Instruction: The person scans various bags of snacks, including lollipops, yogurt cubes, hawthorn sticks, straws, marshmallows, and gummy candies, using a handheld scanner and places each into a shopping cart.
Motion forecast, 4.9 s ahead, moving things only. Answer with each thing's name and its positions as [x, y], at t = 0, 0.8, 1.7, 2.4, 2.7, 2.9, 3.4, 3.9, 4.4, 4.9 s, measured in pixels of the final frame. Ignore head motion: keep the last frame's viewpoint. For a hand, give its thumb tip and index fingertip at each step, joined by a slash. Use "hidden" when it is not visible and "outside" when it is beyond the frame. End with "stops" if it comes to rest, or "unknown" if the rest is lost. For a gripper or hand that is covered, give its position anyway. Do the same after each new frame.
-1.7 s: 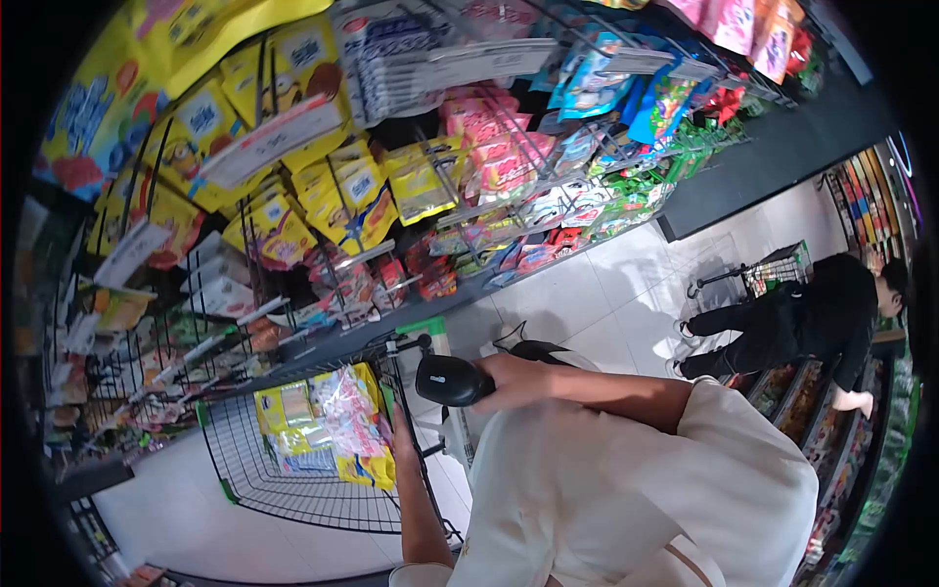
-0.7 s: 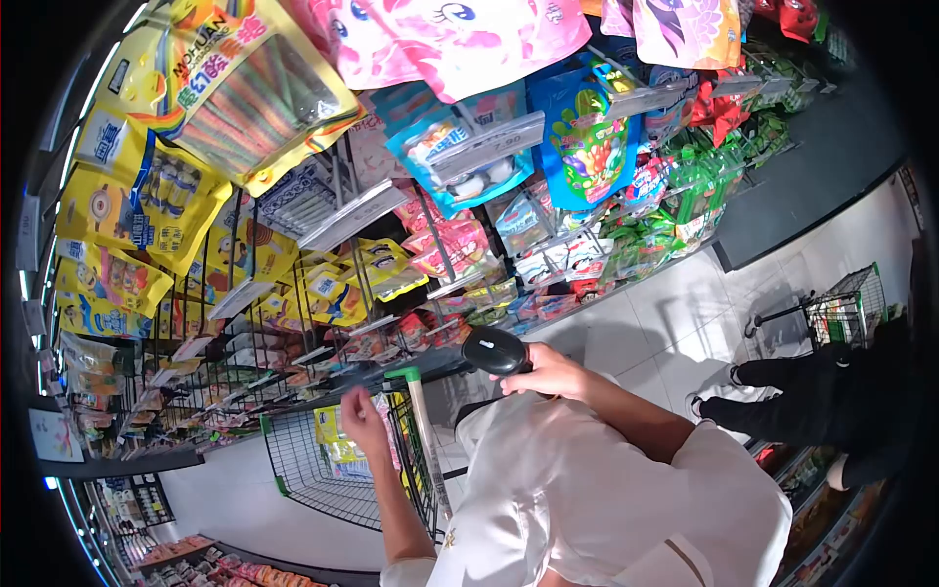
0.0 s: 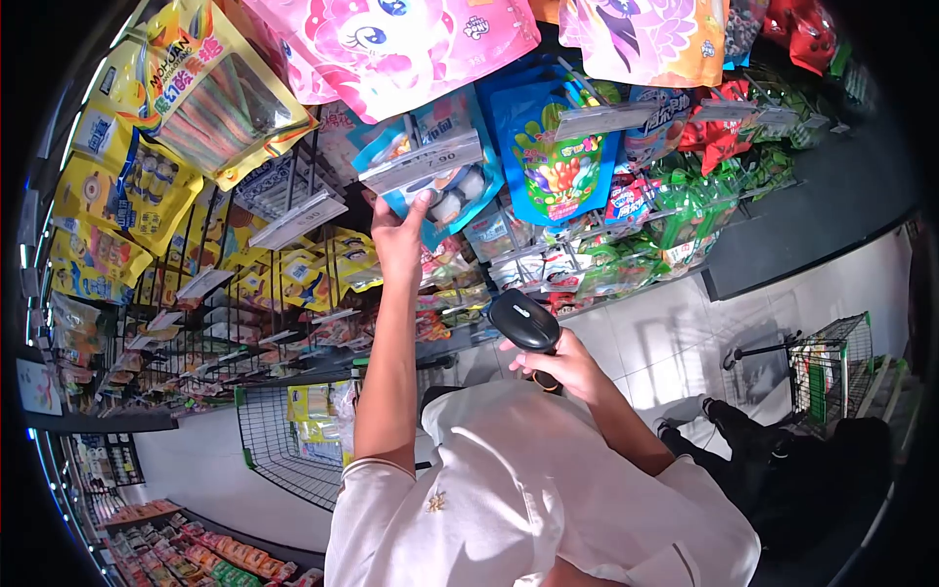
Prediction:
black handheld barcode scanner: [524, 323] [539, 283] [366, 442] [315, 453] [323, 451] [339, 443] [333, 439] [333, 433] [354, 413] [438, 366]
turquoise fried-egg pudding bag: [433, 169] [444, 257] [298, 457] [330, 442] [334, 461] [343, 463] [350, 458] stops
left hand: [424, 192]/[410, 183] [406, 287]/[396, 273] [291, 441]/[299, 434] [310, 468]/[311, 461] [317, 476]/[319, 476] [327, 475]/[326, 475] [369, 470]/[358, 467] [338, 442]/[356, 439] [344, 444]/[363, 446] [332, 345]/[332, 339]
right hand: [522, 361]/[510, 332] [540, 339]/[510, 275] [386, 474]/[378, 459] [330, 479]/[325, 462] [331, 473]/[333, 459] [345, 468]/[352, 454] [337, 464]/[343, 451] [340, 460]/[344, 439] [360, 445]/[364, 427] [439, 401]/[434, 388]

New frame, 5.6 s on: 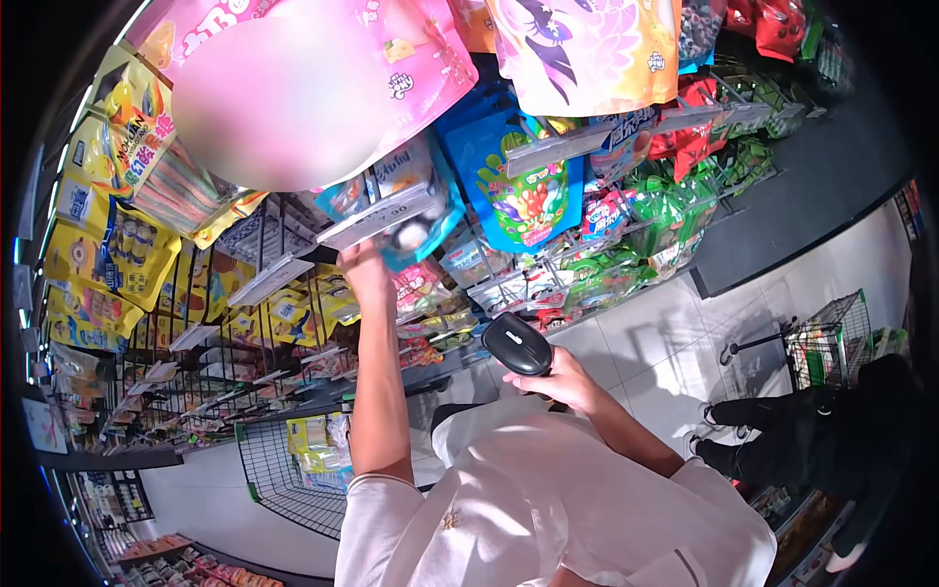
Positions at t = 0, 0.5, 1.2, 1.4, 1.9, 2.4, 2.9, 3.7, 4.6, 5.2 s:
black handheld barcode scanner: [516, 345] [508, 332] [441, 438] [412, 437] [336, 479] [325, 483] [346, 473] [339, 479] [378, 461] [474, 410]
turquoise fried-egg pudding bag: [393, 205] [410, 278] [348, 426] [313, 458] [305, 465] [298, 488] [342, 482] [338, 481] [343, 486] [343, 486]
left hand: [366, 224]/[367, 216] [355, 280]/[368, 269] [362, 410]/[368, 389] [332, 450]/[332, 424] [277, 457]/[288, 447] [285, 497]/[295, 496] [327, 474]/[328, 478] [361, 480]/[350, 480] [316, 448]/[315, 441] [404, 304]/[377, 297]
right hand: [520, 387]/[510, 362] [513, 386]/[496, 317] [466, 475]/[450, 450] [432, 471]/[427, 458] [355, 510]/[339, 481] [336, 506]/[336, 490] [355, 496]/[356, 479] [346, 501]/[347, 482] [391, 487]/[387, 466] [483, 440]/[478, 425]

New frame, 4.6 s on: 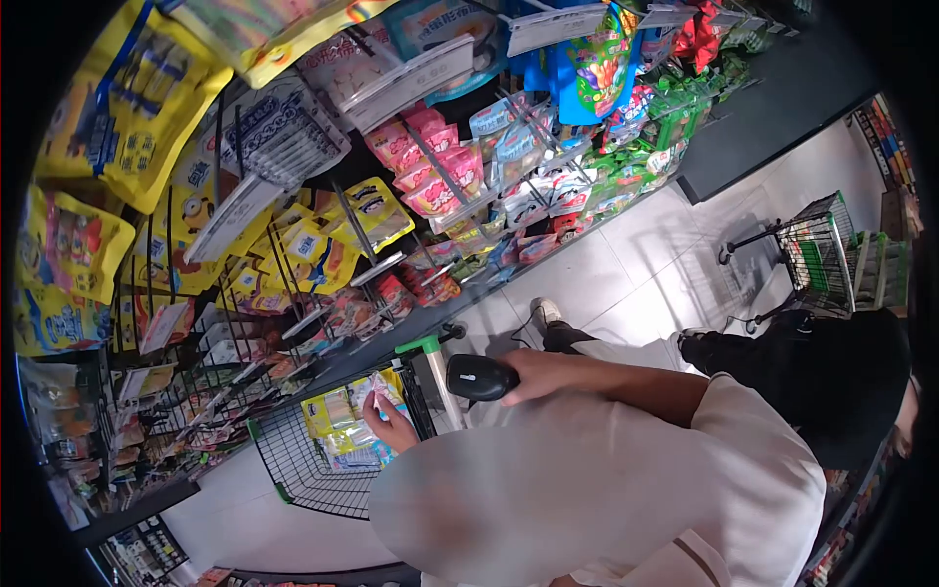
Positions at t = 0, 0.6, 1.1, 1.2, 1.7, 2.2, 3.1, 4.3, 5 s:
black handheld barcode scanner: [481, 377] [577, 285] [588, 249] [585, 248] [561, 231] [565, 266] [557, 339] [405, 441] [407, 429]
pink marshmallow bag: [448, 186] [446, 192] [462, 194] [462, 201] [485, 236] [506, 272] [438, 434] [370, 452] [351, 454]
left hand: [378, 399]/[373, 393] [446, 210]/[410, 212] [460, 211]/[448, 209] [460, 217]/[447, 213] [458, 234]/[459, 235] [480, 277]/[478, 271] [418, 388]/[426, 382] [358, 467]/[359, 472] [363, 439]/[364, 438]
right hand: [508, 403]/[491, 382] [598, 314]/[584, 302] [605, 277]/[594, 268] [602, 277]/[592, 268] [582, 260]/[557, 238] [587, 292]/[563, 276] [604, 353]/[571, 354] [429, 458]/[417, 451] [426, 448]/[416, 435]

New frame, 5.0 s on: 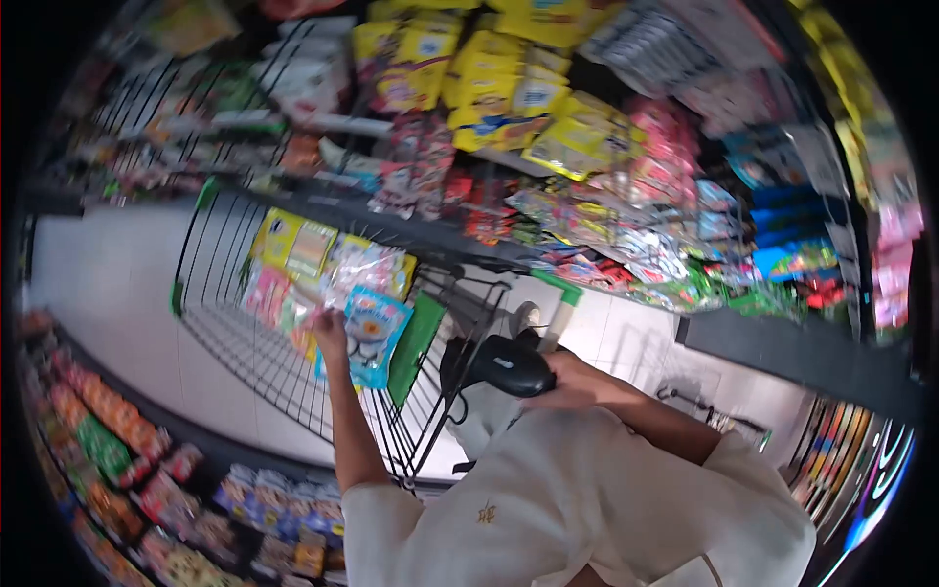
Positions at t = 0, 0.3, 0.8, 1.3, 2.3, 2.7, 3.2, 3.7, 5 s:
black handheld barcode scanner: [512, 367] [543, 368] [641, 344] [704, 336] [702, 309] [691, 330] [709, 382] [664, 389] [546, 363]
pink marshmallow bag: [660, 176] [660, 176] [660, 176] [660, 176] [648, 264] [643, 301] [600, 345] [511, 404] [292, 310]
left hand: [339, 311]/[338, 310] [490, 306]/[475, 298] [504, 305]/[478, 300] [629, 208]/[612, 178] [654, 263]/[647, 254] [644, 294]/[640, 298] [599, 331]/[613, 312] [546, 369]/[554, 375] [307, 323]/[287, 318]
right hand: [530, 403]/[517, 379] [561, 403]/[552, 376] [647, 382]/[636, 357] [703, 366]/[697, 349] [703, 338]/[698, 302] [692, 361]/[683, 334] [708, 416]/[702, 387] [678, 428]/[657, 407] [551, 405]/[545, 378]

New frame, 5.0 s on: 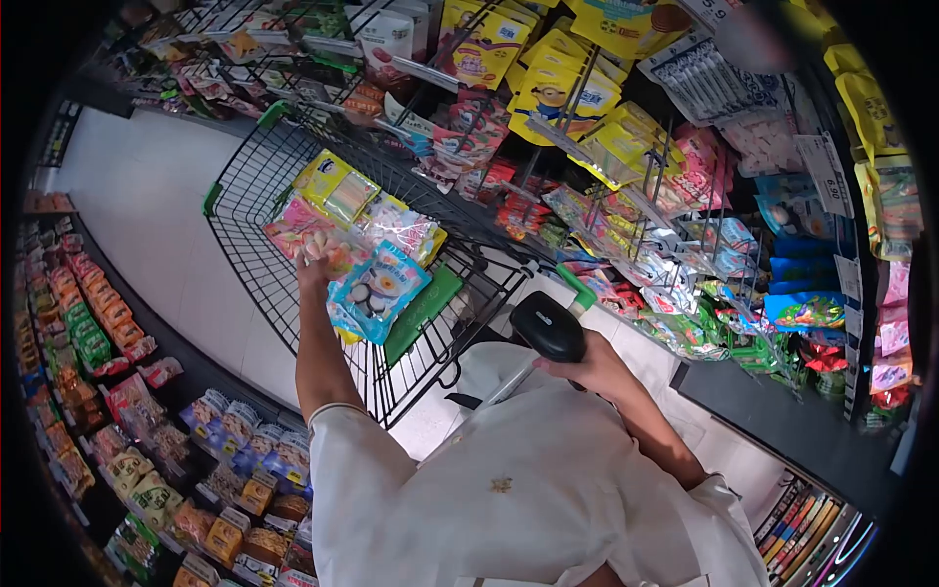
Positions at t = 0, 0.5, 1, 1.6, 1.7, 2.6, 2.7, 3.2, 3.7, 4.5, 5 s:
black handheld barcode scanner: [547, 327] [552, 333] [570, 334] [666, 352] [672, 353] [723, 390] [722, 387] [726, 361] [716, 364] [692, 382] [628, 341]
pink marshmallow bag: [315, 239] [353, 222] [363, 212] stops
pale blue sliced-candy bag: [720, 258] [720, 258] [720, 258] [720, 258] [720, 258] [696, 257] [694, 263] [685, 301] [624, 311] [502, 308] [505, 268]
left hand: [327, 252]/[308, 245] [345, 247]/[344, 249] [416, 221]/[419, 221] [539, 267]/[524, 262] [546, 269]/[533, 266] [705, 268]/[702, 258] [707, 272]/[705, 267] [723, 309]/[716, 312] [680, 317]/[678, 318] [635, 310]/[637, 321] [532, 322]/[517, 297]
right hand: [543, 368]/[543, 344] [550, 374]/[547, 349] [573, 374]/[569, 348] [664, 385]/[656, 369] [669, 386]/[661, 370] [713, 412]/[714, 396] [713, 410]/[713, 393] [717, 380]/[717, 366] [708, 392]/[709, 367] [692, 416]/[684, 397] [622, 388]/[616, 355]

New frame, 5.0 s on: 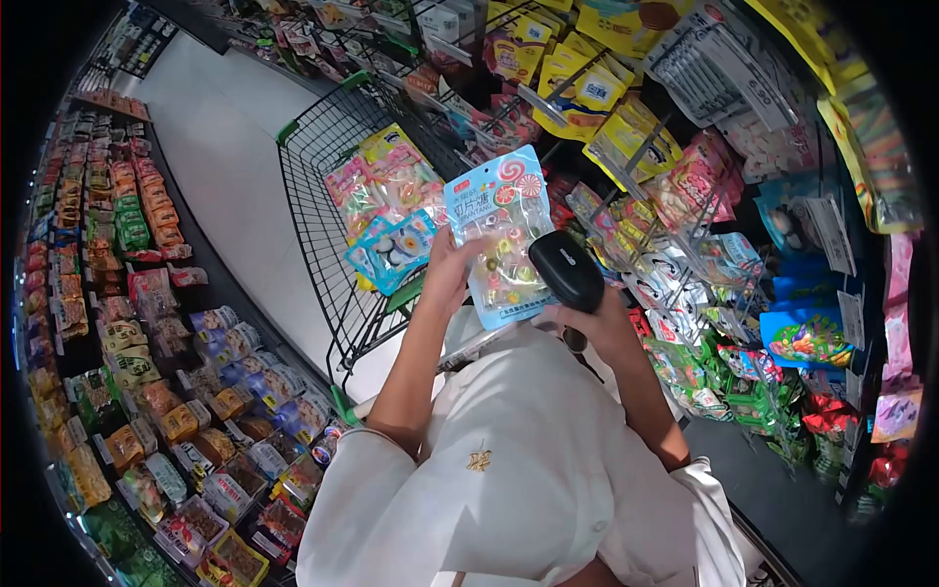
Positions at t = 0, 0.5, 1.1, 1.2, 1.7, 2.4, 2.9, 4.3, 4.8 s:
black handheld barcode scanner: [566, 273] [484, 247] [523, 266] [525, 270] [533, 280] [657, 370] [714, 423] [726, 473] [708, 453]
pale blue sliced-candy bag: [503, 236] [414, 230] [358, 199] [355, 199] [355, 199] [355, 199] [355, 199] [355, 199] hidden
blue and green Chupa Chups lollipop bag: [808, 338] [808, 338] [808, 338] [808, 338] [808, 338] [808, 338] [808, 338] [732, 377] [635, 394]
left hand: [480, 237]/[476, 219] [390, 227]/[381, 221] [365, 211]/[358, 204] [397, 214]/[396, 210] [486, 239]/[483, 243] [509, 262]/[502, 259] [787, 347]/[790, 312] [725, 373]/[729, 371] [670, 374]/[665, 380]
right hand: [552, 320]/[555, 289] [476, 276]/[482, 275] [508, 293]/[508, 282] [510, 299]/[515, 287] [526, 312]/[534, 299] [648, 403]/[647, 387] [696, 444]/[701, 430] [711, 492]/[743, 453] [696, 482]/[696, 468]

